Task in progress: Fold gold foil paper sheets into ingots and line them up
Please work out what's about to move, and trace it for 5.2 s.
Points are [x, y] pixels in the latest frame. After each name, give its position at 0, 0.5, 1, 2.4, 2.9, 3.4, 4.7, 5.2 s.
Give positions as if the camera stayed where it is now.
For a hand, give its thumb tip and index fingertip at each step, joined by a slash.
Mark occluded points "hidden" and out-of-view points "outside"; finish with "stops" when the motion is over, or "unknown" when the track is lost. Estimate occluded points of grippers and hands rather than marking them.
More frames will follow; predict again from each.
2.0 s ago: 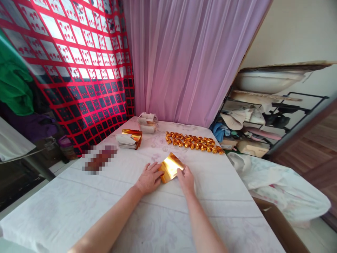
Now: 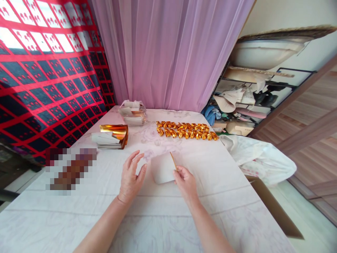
gold foil paper sheet: [164, 168] [164, 172] [165, 173] [165, 173] [165, 177] stops
left hand: [144, 164]/[145, 155] [166, 192]/[165, 172] [166, 198]/[165, 175] [157, 179]/[157, 182] [157, 179]/[159, 170] [165, 187]/[167, 179] [171, 198]/[171, 179] [171, 199]/[171, 178]
right hand: [174, 170]/[173, 168] [175, 179]/[172, 167] [179, 188]/[169, 181] [175, 178]/[174, 184] [175, 178]/[174, 183] [174, 175]/[175, 180] [175, 177]/[171, 175] [175, 176]/[171, 173]

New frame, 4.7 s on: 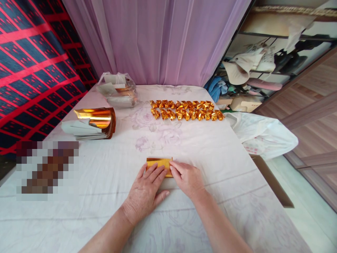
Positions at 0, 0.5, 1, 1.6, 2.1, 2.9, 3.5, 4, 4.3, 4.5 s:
gold foil paper sheet: [160, 167] [160, 166] [160, 166] [160, 165] [161, 166] [161, 166] [162, 166] [157, 160] [156, 164] [155, 168]
left hand: [169, 192]/[168, 171] [169, 192]/[168, 170] [169, 191]/[168, 170] [168, 191]/[169, 169] [169, 191]/[169, 170] [169, 190]/[169, 171] [168, 191]/[169, 171] [144, 165]/[139, 153] [145, 166]/[143, 156] [143, 164]/[143, 164]
right hand: [173, 167]/[168, 164] [173, 166]/[168, 162] [172, 166]/[169, 162] [172, 166]/[169, 160] [174, 163]/[171, 157] [172, 159]/[172, 158] [171, 160]/[168, 161] [169, 159]/[168, 161] [167, 162]/[166, 163] [167, 164]/[166, 165]

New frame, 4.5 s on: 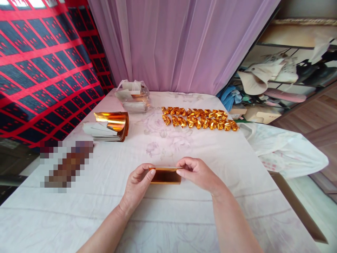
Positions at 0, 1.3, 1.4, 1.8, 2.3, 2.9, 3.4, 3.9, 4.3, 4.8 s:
right hand: [178, 172]/[176, 173] [178, 170]/[177, 172] [178, 169]/[177, 173] [178, 170]/[178, 173] [178, 170]/[178, 173] [177, 169]/[177, 171] [177, 168]/[175, 170] [177, 168]/[175, 168] [176, 167]/[171, 169] [177, 166]/[171, 168]

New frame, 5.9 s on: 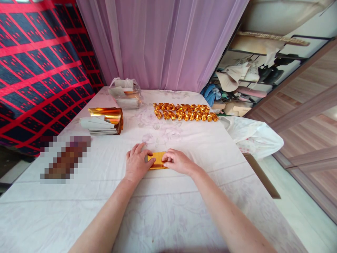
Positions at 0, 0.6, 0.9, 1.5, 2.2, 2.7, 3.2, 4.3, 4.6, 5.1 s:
right hand: [166, 164]/[163, 164] [171, 166]/[168, 165] [176, 166]/[172, 165] [165, 158]/[162, 158] [161, 166]/[160, 167] [159, 167]/[161, 167] [172, 166]/[167, 168] [164, 180]/[163, 161] stops

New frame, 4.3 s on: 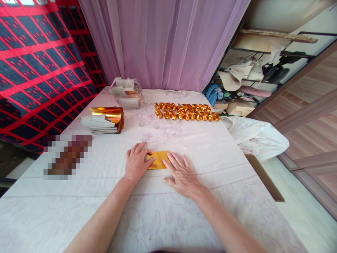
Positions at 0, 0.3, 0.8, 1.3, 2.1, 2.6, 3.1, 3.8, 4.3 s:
left hand: [152, 157]/[151, 155] [151, 164]/[153, 162] [157, 177]/[157, 170] [152, 178]/[153, 170] [148, 177]/[149, 171] [148, 177]/[149, 171] [148, 177]/[149, 171] [150, 177]/[153, 170] [151, 177]/[155, 170]

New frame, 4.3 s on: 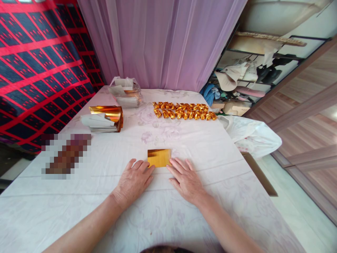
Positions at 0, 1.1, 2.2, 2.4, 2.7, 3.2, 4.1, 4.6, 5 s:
gold foil paper sheet: [159, 158] [160, 151] stops
left hand: [151, 174]/[154, 167] [156, 165]/[159, 160] [155, 163]/[157, 160] [153, 163]/[155, 161] [152, 160]/[151, 161] [160, 166]/[161, 160] [152, 161]/[155, 161] [152, 161]/[153, 161] [157, 167]/[159, 160]
right hand: [169, 178]/[166, 167] [165, 155]/[165, 156] [168, 158]/[167, 157] [168, 158]/[167, 157] [168, 157]/[168, 156] [168, 157]/[167, 156] [171, 157]/[167, 156] [171, 157]/[168, 156] [163, 158]/[167, 156]

